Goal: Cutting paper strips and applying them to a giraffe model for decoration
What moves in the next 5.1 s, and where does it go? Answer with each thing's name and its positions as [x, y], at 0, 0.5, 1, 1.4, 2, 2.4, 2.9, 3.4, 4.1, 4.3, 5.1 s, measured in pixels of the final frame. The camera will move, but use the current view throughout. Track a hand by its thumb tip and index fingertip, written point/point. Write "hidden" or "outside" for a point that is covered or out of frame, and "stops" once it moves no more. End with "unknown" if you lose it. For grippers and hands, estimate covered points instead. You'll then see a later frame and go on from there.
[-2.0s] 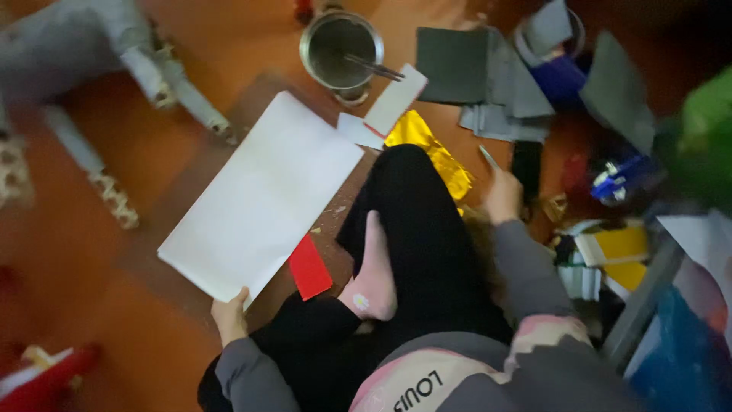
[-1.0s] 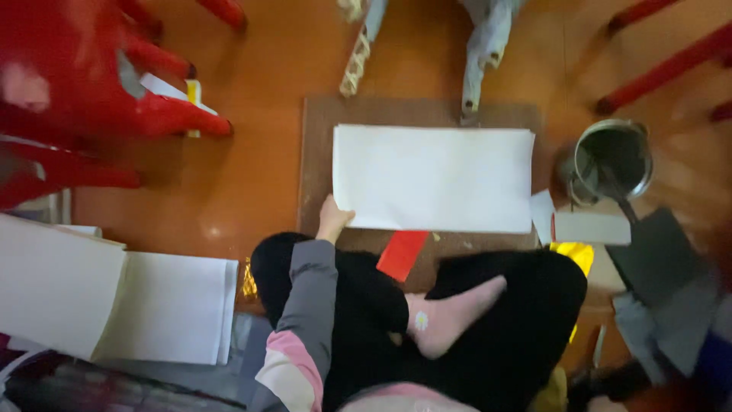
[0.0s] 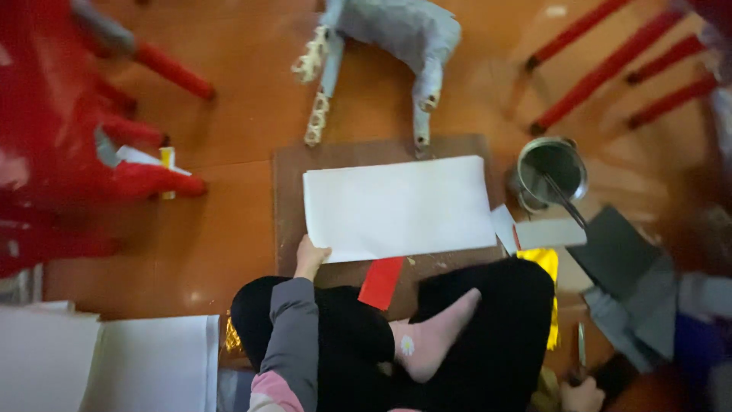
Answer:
black-handled pinking shears: [581, 360] [597, 355] [366, 302] [343, 272] [340, 266] [337, 259] [335, 247] [329, 223] [327, 212] [327, 196] [324, 198]
stack of white paper sheets: [398, 208] [397, 207] [393, 202] [391, 197] [390, 200] [389, 201] [388, 203] [387, 199] [387, 200] [388, 196] [392, 189]
white paper strip with one zigzag edge: hidden hidden hidden hidden hidden hidden hidden hidden hidden [309, 204] [240, 206]
left hand: [329, 251]/[318, 239] [329, 254]/[318, 240] [323, 250]/[314, 235] [331, 245]/[313, 232] [330, 248]/[313, 233] [327, 236]/[308, 227] [323, 233]/[310, 221] [322, 230]/[311, 216] [323, 230]/[309, 212] [321, 227]/[300, 205] [245, 231]/[225, 206]
right hand: [565, 381]/[584, 389] [589, 388]/[609, 361] [375, 301]/[362, 307] [339, 274]/[338, 283] [333, 268]/[334, 278] [326, 269]/[330, 275] [320, 253]/[329, 261] [317, 231]/[328, 218] [314, 223]/[327, 205] [313, 207]/[327, 193] [316, 208]/[326, 187]

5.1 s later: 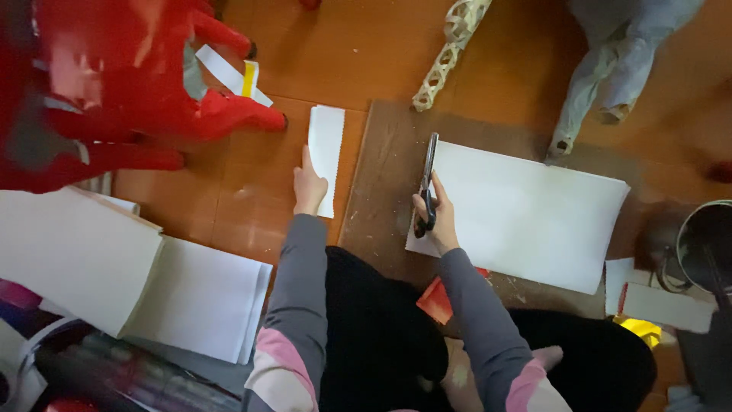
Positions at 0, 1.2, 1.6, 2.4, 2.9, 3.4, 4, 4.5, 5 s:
black-handled pinking shears: [427, 189] [449, 317] [442, 291] [441, 272] [445, 258] [445, 239] [451, 216] [455, 203] [464, 240]
stack of white paper sheets: [520, 215] [524, 226] [527, 223] [518, 229] [513, 238] [511, 239] [511, 237] [531, 238] [531, 238]
white paper strip with one zigzag edge: [324, 160] [319, 174] stops
white zigzag-edged paper strip: hidden hidden hidden hidden hidden hidden [435, 215] [437, 214] [376, 178]
left hand: [319, 183]/[305, 148] [425, 243]/[410, 233] [428, 248]/[412, 228] [428, 238]/[413, 202] [428, 239]/[413, 203] [429, 240]/[415, 203] [430, 243]/[418, 205] [435, 236]/[420, 197] [373, 199]/[356, 168]
right hand: [414, 200]/[432, 174] [452, 319]/[451, 295] [436, 295]/[444, 272] [430, 285]/[441, 262] [430, 271]/[440, 249] [430, 251]/[444, 228] [431, 227]/[448, 207] [440, 210]/[459, 190] [454, 256]/[471, 226]

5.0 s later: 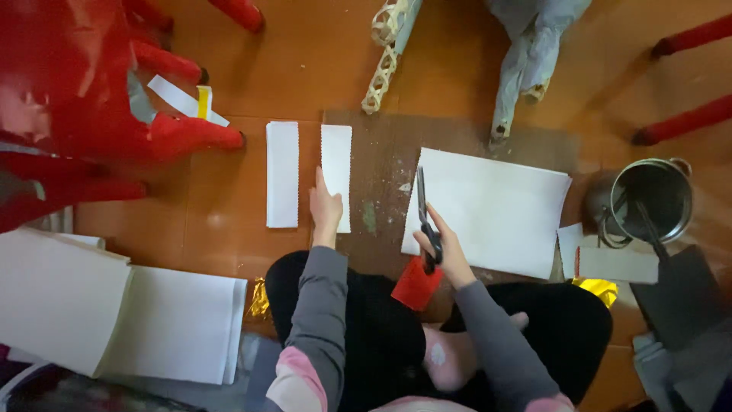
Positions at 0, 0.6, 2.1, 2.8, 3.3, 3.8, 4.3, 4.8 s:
black-handled pinking shears: [424, 221] [446, 309] [432, 284] [430, 260] [427, 254] [426, 233] [429, 213] [431, 198]
stack of white paper sheets: [488, 212] [493, 212] [489, 212] [479, 211] [478, 216] [474, 218] [477, 219] [492, 219]
left hand: [337, 198]/[316, 170] [414, 244]/[402, 238] [424, 237]/[402, 205] [415, 229]/[396, 194] [412, 223]/[396, 191] [412, 225]/[398, 191] stops
right hand: [416, 237]/[429, 207] [448, 309]/[442, 290] [421, 300]/[433, 268] [420, 271]/[429, 246] [418, 263]/[426, 238] [411, 240]/[424, 218] [415, 219]/[428, 201] [415, 203]/[433, 183]

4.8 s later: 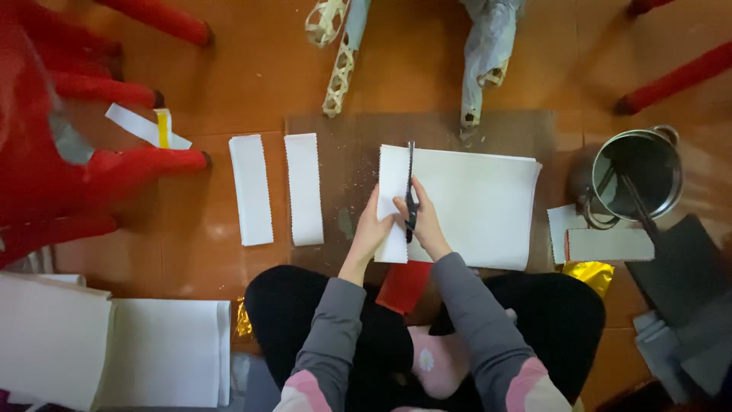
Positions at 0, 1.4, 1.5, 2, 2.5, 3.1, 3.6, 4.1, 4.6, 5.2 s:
black-handled pinking shears: [409, 192] [471, 234] [473, 235] [422, 299] [403, 269] [402, 257] [403, 250] [402, 237] [400, 223] [407, 192]
stack of white paper sheets: [474, 208] [485, 211] [487, 212] [429, 190] [427, 188] [429, 194] [432, 204] [433, 210] [433, 211] [452, 213]
white zigzag-edged paper strip: [392, 201] [305, 187] stops
left hand: [393, 221]/[379, 186] [430, 229]/[417, 219] [442, 237]/[423, 221] [387, 229]/[361, 198] [385, 230]/[359, 202] [387, 235]/[362, 205] [384, 223]/[363, 192] [385, 226]/[365, 195] [386, 228]/[369, 194] [390, 226]/[375, 190]
right hand: [393, 200]/[411, 177] [455, 257]/[470, 252] [457, 256]/[470, 250] [419, 319]/[419, 282] [393, 287]/[398, 252] [391, 273]/[401, 246] [390, 267]/[398, 241] [393, 251]/[402, 227] [391, 229]/[400, 207] [391, 206]/[406, 185]

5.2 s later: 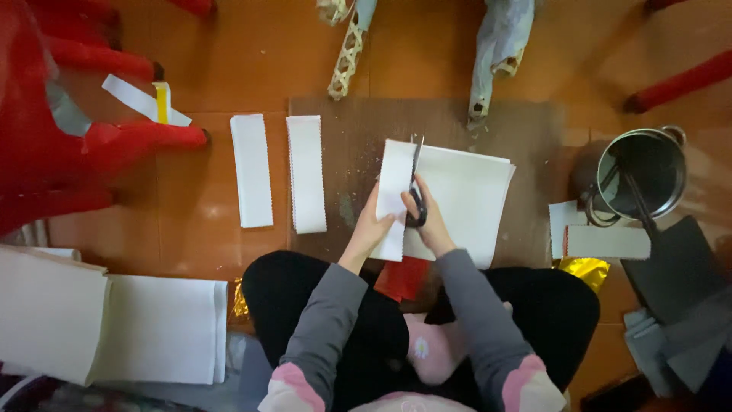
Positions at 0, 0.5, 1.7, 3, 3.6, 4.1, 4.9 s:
black-handled pinking shears: [414, 183] [413, 190] [469, 222] [422, 280] [411, 256] [407, 257] [407, 249]
stack of white paper sheets: [460, 206] [460, 206] [465, 205] [424, 171] [423, 176] [421, 178] [421, 188]
white zigzag-edged paper strip: [392, 198] [354, 172] [308, 169] stops
left hand: [394, 216]/[380, 179] [351, 191]/[334, 163] [437, 222]/[420, 207] [392, 206]/[372, 181] [395, 215]/[375, 193] [395, 215]/[375, 193] [392, 209]/[366, 179]
right hand: [397, 197]/[413, 175] [400, 206]/[418, 176] [454, 238]/[472, 228] [413, 309]/[412, 269] [403, 277]/[408, 245] [396, 274]/[408, 244] [391, 264]/[406, 236]

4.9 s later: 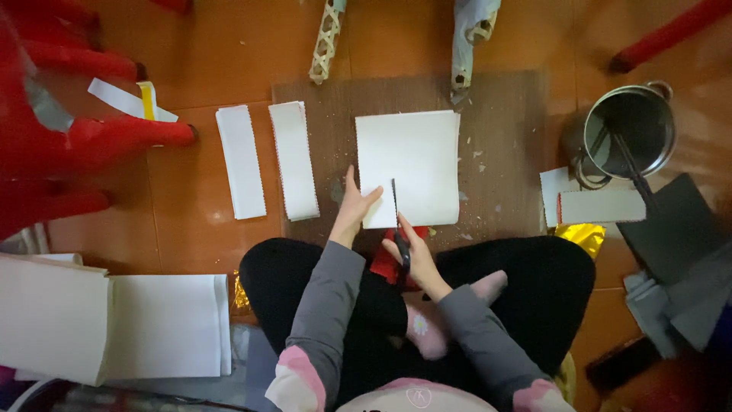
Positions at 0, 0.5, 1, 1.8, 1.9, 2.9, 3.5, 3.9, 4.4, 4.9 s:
black-handled pinking shears: [398, 229] [395, 218] [397, 197] [392, 183] [391, 183] [396, 157] [449, 211] [454, 202] [452, 204] [446, 202]
stack of white paper sheets: [408, 169] [409, 176] [411, 180] [411, 176] [409, 176] [431, 175] [431, 175] [431, 175] [430, 181] [388, 152]
white zigzag-edged paper strip: hidden hidden hidden [372, 176] [370, 177] [372, 177] [294, 159] [298, 165] stops
left hand: [381, 192]/[353, 165] [376, 194]/[356, 160] [378, 197]/[359, 161] [377, 195]/[359, 159] [376, 195]/[358, 159] [379, 195]/[363, 159] [301, 168]/[277, 142] [380, 192]/[382, 184] [425, 216]/[407, 192] [383, 194]/[353, 161]
right hand: [383, 245]/[397, 216] [380, 231]/[393, 205] [381, 209]/[395, 184] [375, 197]/[392, 168] [375, 197]/[391, 169] [378, 171]/[398, 144] [437, 231]/[449, 198] [436, 222]/[455, 205] [437, 225]/[456, 208] [425, 224]/[443, 196]

